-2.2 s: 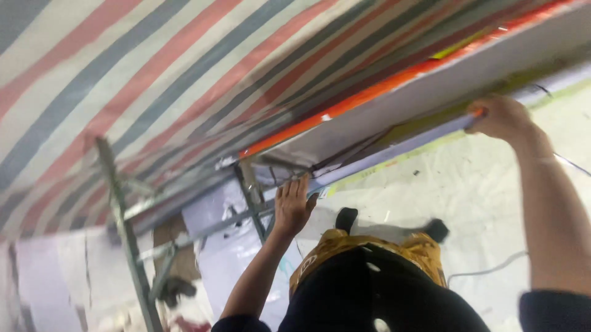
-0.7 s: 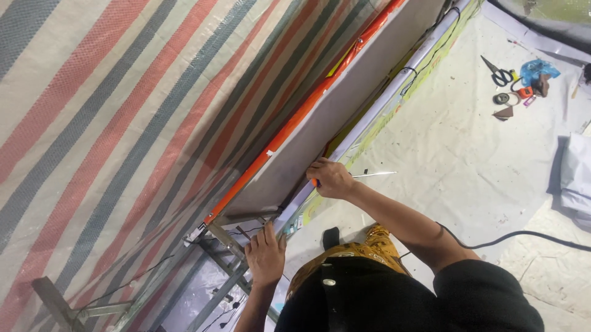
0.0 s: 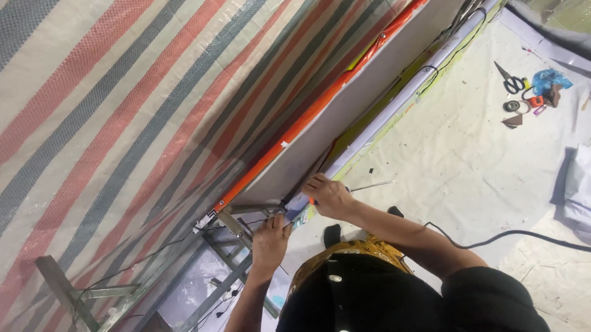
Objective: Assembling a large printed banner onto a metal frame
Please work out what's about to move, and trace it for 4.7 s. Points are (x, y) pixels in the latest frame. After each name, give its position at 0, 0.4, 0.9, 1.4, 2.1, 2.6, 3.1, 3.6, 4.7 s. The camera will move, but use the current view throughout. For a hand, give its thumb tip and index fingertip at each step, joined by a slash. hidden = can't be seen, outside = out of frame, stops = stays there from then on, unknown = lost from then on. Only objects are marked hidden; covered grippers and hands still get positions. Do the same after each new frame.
orange-handled screwdriver: (350, 190) (351, 189) (349, 191) (351, 191) (359, 187) (357, 186) (361, 183) (355, 184) (341, 205)
large printed banner: (392, 111) (393, 109) (394, 108) (392, 110) (361, 137) (361, 134) (367, 135) (372, 133) (371, 128)
left hand: (291, 225)/(280, 219) (303, 227)/(286, 208) (297, 215)/(283, 210) (289, 228)/(277, 211) (298, 226)/(283, 213) (302, 217)/(288, 211) (299, 214)/(288, 213) (296, 218)/(284, 210) (292, 221)/(285, 220)
right hand: (318, 194)/(305, 192) (318, 197)/(306, 192) (314, 200)/(305, 196) (313, 197)/(306, 196) (324, 193)/(315, 188) (323, 194)/(314, 187) (327, 191)/(314, 183) (323, 189)/(315, 183) (308, 205)/(302, 201)

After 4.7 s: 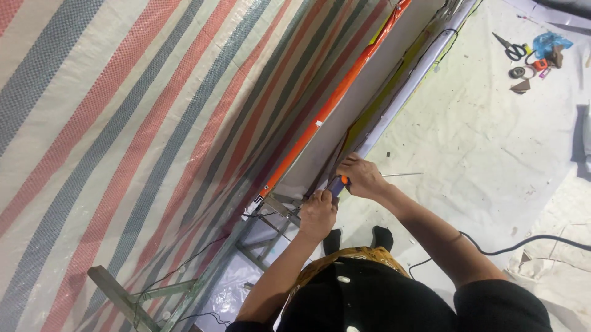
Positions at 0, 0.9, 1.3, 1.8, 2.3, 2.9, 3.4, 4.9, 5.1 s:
orange-handled screwdriver: (381, 176) (385, 174) (394, 172) (392, 169) (399, 166) (389, 166) (343, 192) (323, 184) (322, 186)
large printed banner: (402, 95) (399, 95) (400, 102) (399, 100) (389, 112) (378, 123) (378, 126) (335, 171) (332, 172)
left hand: (334, 200)/(326, 200) (331, 204)/(325, 198) (341, 205)/(333, 194) (340, 199)/(337, 192) (282, 216)/(283, 216) (297, 210)/(301, 212) (289, 208)/(299, 210) (297, 205)/(301, 202) (290, 212)/(288, 205)
right hand: (347, 181)/(341, 178) (350, 181)/(342, 180) (357, 187)/(344, 181) (352, 190)/(342, 182) (359, 187)/(347, 178) (359, 180)/(334, 164) (313, 214)/(304, 208) (303, 208)/(297, 203) (305, 207)/(298, 206)

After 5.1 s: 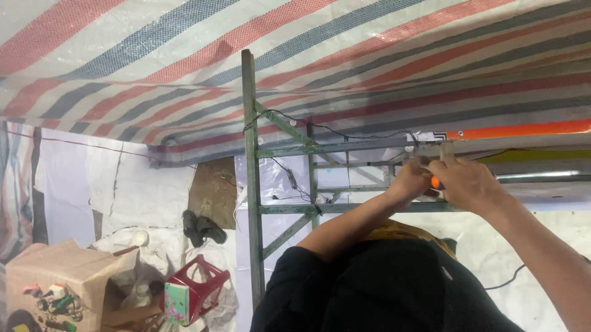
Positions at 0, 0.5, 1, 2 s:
orange-handled screwdriver: (494, 186) (546, 234) (522, 242) (522, 243)
large printed banner: (526, 186) outside outside outside
left hand: (435, 175)/(436, 167) (442, 177)/(449, 170) (451, 176)/(443, 175) (425, 174)/(420, 173)
right hand: (450, 184)/(443, 177) (479, 205)/(479, 193) (476, 213)/(476, 189) (484, 217)/(479, 200)

